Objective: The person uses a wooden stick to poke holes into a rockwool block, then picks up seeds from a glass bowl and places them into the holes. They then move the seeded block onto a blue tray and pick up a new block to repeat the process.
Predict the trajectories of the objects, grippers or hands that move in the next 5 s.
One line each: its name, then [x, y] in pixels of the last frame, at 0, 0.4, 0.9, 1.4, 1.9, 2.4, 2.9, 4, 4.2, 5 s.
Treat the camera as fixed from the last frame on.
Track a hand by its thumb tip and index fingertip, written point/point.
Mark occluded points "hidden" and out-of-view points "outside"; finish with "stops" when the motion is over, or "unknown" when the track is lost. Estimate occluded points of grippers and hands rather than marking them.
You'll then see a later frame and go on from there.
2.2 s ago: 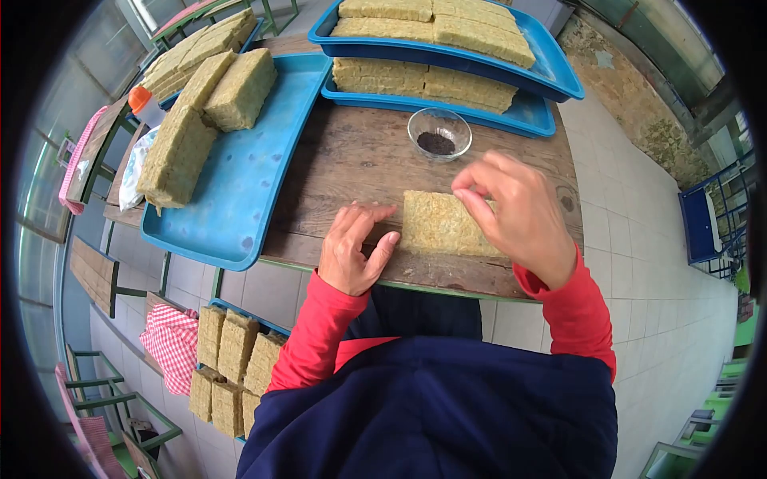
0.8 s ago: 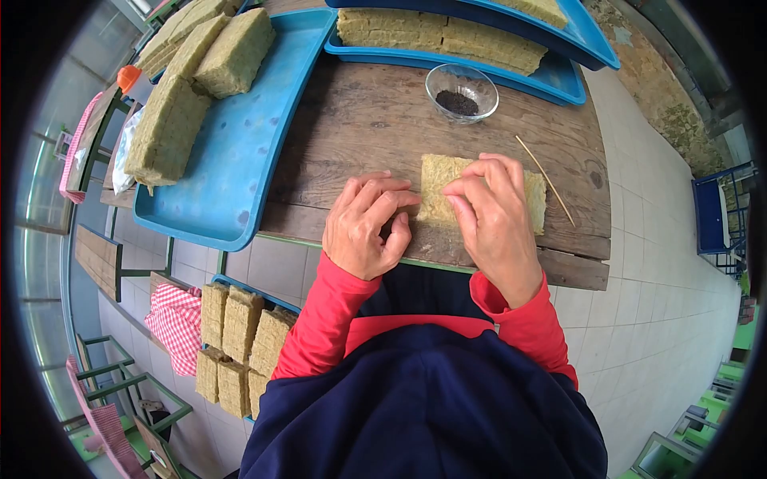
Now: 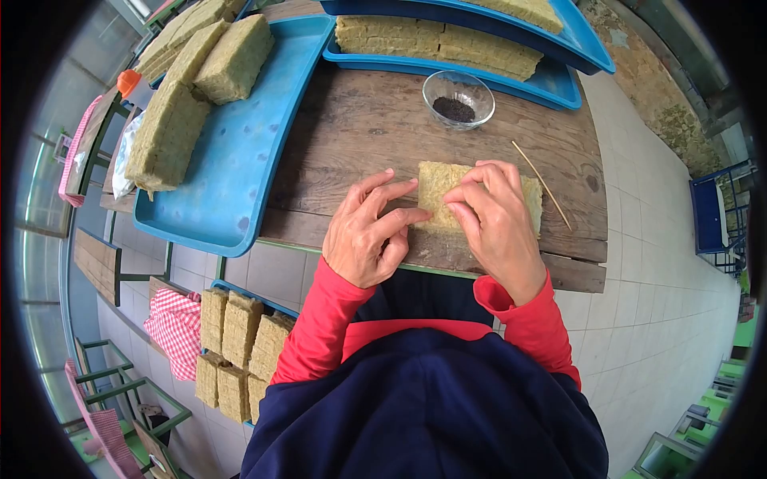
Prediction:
left hand: [394, 231]/[420, 215] [394, 230]/[415, 204] [400, 226]/[412, 199] [401, 226]/[413, 200] [402, 226]/[417, 204] [399, 230]/[416, 206] [401, 230]/[418, 206] [400, 227]/[413, 203] stops
right hand: [455, 206]/[456, 198] [495, 136]/[495, 128] [457, 98]/[454, 95] [463, 105]/[470, 101] [493, 196]/[495, 189] [473, 221]/[470, 214] [478, 223]/[473, 217] [456, 94]/[463, 94] [460, 93]/[469, 94] [483, 206]/[487, 203]

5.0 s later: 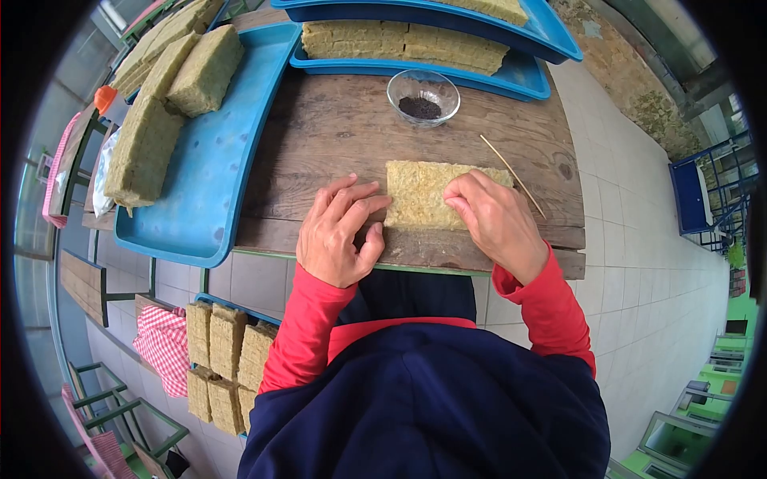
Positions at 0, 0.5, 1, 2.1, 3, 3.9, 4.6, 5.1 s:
right hand: [452, 200]/[457, 198] [471, 202]/[474, 199] [474, 211]/[471, 209] [435, 94]/[431, 95] [482, 202]/[484, 200] [504, 216]/[501, 213] [515, 204]/[510, 200] [516, 202]/[511, 198]

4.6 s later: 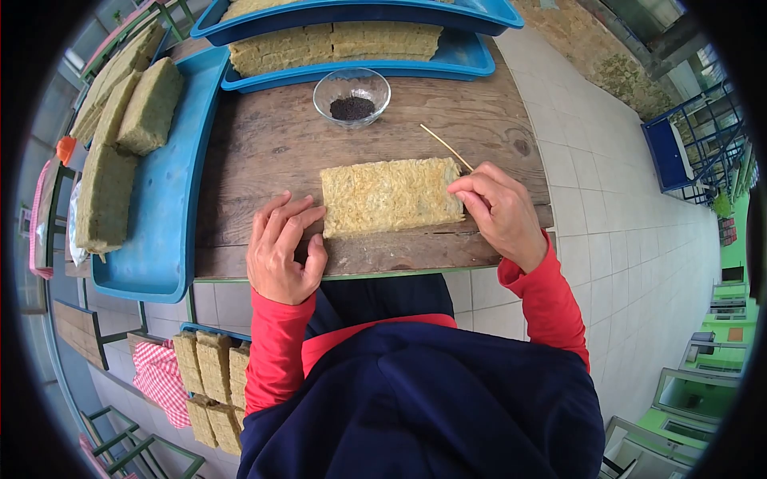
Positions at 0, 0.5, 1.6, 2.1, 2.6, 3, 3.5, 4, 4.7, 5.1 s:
thin wooden stick: [461, 159] [461, 159] [461, 159] [461, 159] [461, 159] [461, 159] [461, 159] [460, 157] [448, 137] [464, 131]
flat yellow rockwool block: [392, 196] [392, 196] [392, 196] [392, 196] [392, 196] [392, 196] [392, 196] [392, 196] [381, 198] [361, 213]
right hand: [463, 192]/[457, 189] [463, 190]/[457, 187] [468, 177]/[469, 175] [460, 196]/[455, 194] [457, 194]/[459, 191] [506, 184]/[511, 183] [563, 198]/[563, 199] [491, 184]/[501, 183] [464, 195]/[460, 163] [467, 191]/[466, 159]

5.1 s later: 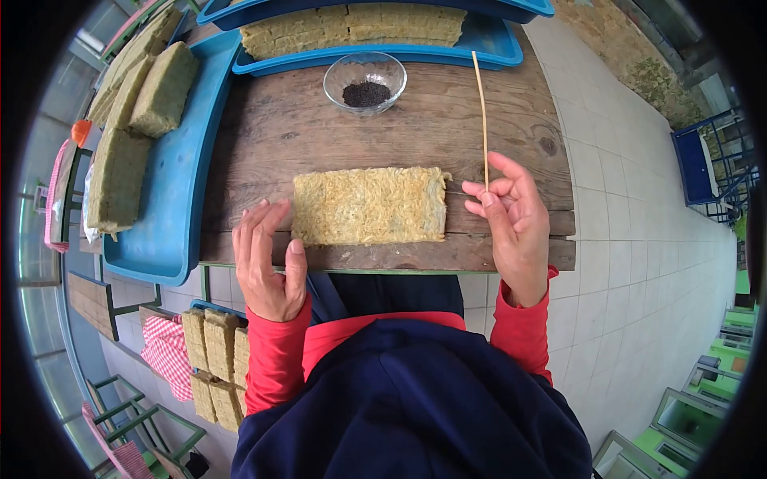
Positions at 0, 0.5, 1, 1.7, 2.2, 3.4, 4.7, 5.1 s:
thin wooden stick: [484, 125] [534, 169] [543, 164] [538, 175] [527, 202] [563, 197] [482, 202] [474, 206]
left hand: [296, 236]/[282, 203] [406, 273]/[413, 238] [433, 260]/[424, 220] [393, 268]/[396, 244] [414, 267]/[419, 239] [408, 261]/[416, 240] stops
right hand: [483, 191]/[485, 156] [475, 202]/[469, 193] [493, 199]/[486, 190] [493, 196]/[489, 189] [470, 212]/[472, 200] [549, 203]/[539, 199] [424, 216]/[422, 209] [422, 219]/[419, 214]

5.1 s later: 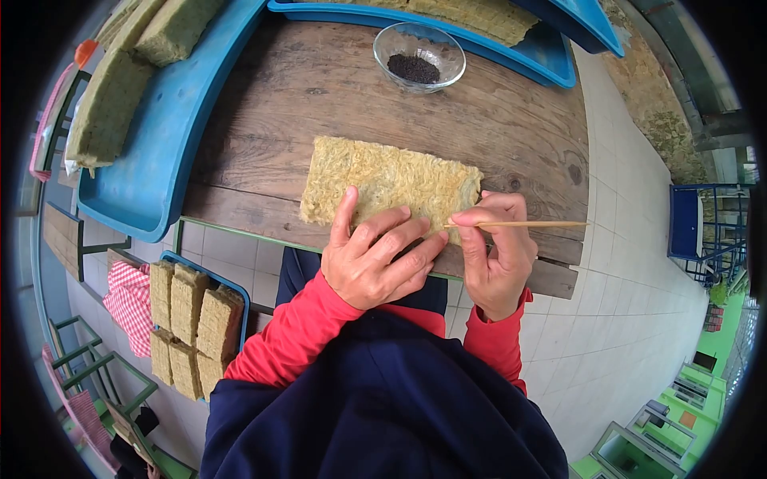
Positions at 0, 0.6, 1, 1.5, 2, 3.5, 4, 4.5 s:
thin wooden stick: [519, 224] [522, 223] [570, 225] [548, 230] [549, 235] [537, 231] [544, 222] [553, 222]
left hand: [425, 257]/[440, 236] [422, 255]/[442, 236] [424, 257]/[440, 236] [424, 256]/[440, 237] [424, 258]/[440, 237] [426, 258]/[441, 237] [397, 264]/[412, 240] [290, 184]/[284, 150]
right hand: [455, 221]/[454, 216] [458, 220]/[458, 215] [497, 212]/[498, 207] [482, 217]/[484, 213] [482, 217]/[484, 212] [476, 217]/[477, 212] [483, 213]/[484, 211] [494, 211]/[493, 209]

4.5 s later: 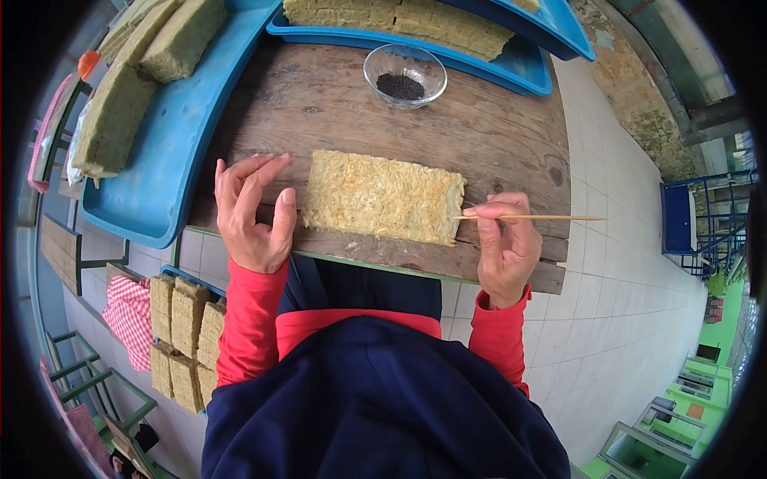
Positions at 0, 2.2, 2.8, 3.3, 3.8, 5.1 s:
thin wooden stick: [532, 217] [491, 203] [487, 203] [487, 201] [481, 206] [465, 201]
left hand: [291, 193]/[286, 162] [305, 201]/[303, 187] [307, 201]/[303, 187] [307, 201]/[304, 187] [306, 201]/[304, 187] [300, 212]/[298, 206]
right hand: [477, 211]/[476, 209] [427, 205]/[427, 200] [424, 203]/[425, 198] [426, 202]/[426, 199] [420, 205]/[420, 202] [404, 214]/[404, 210]

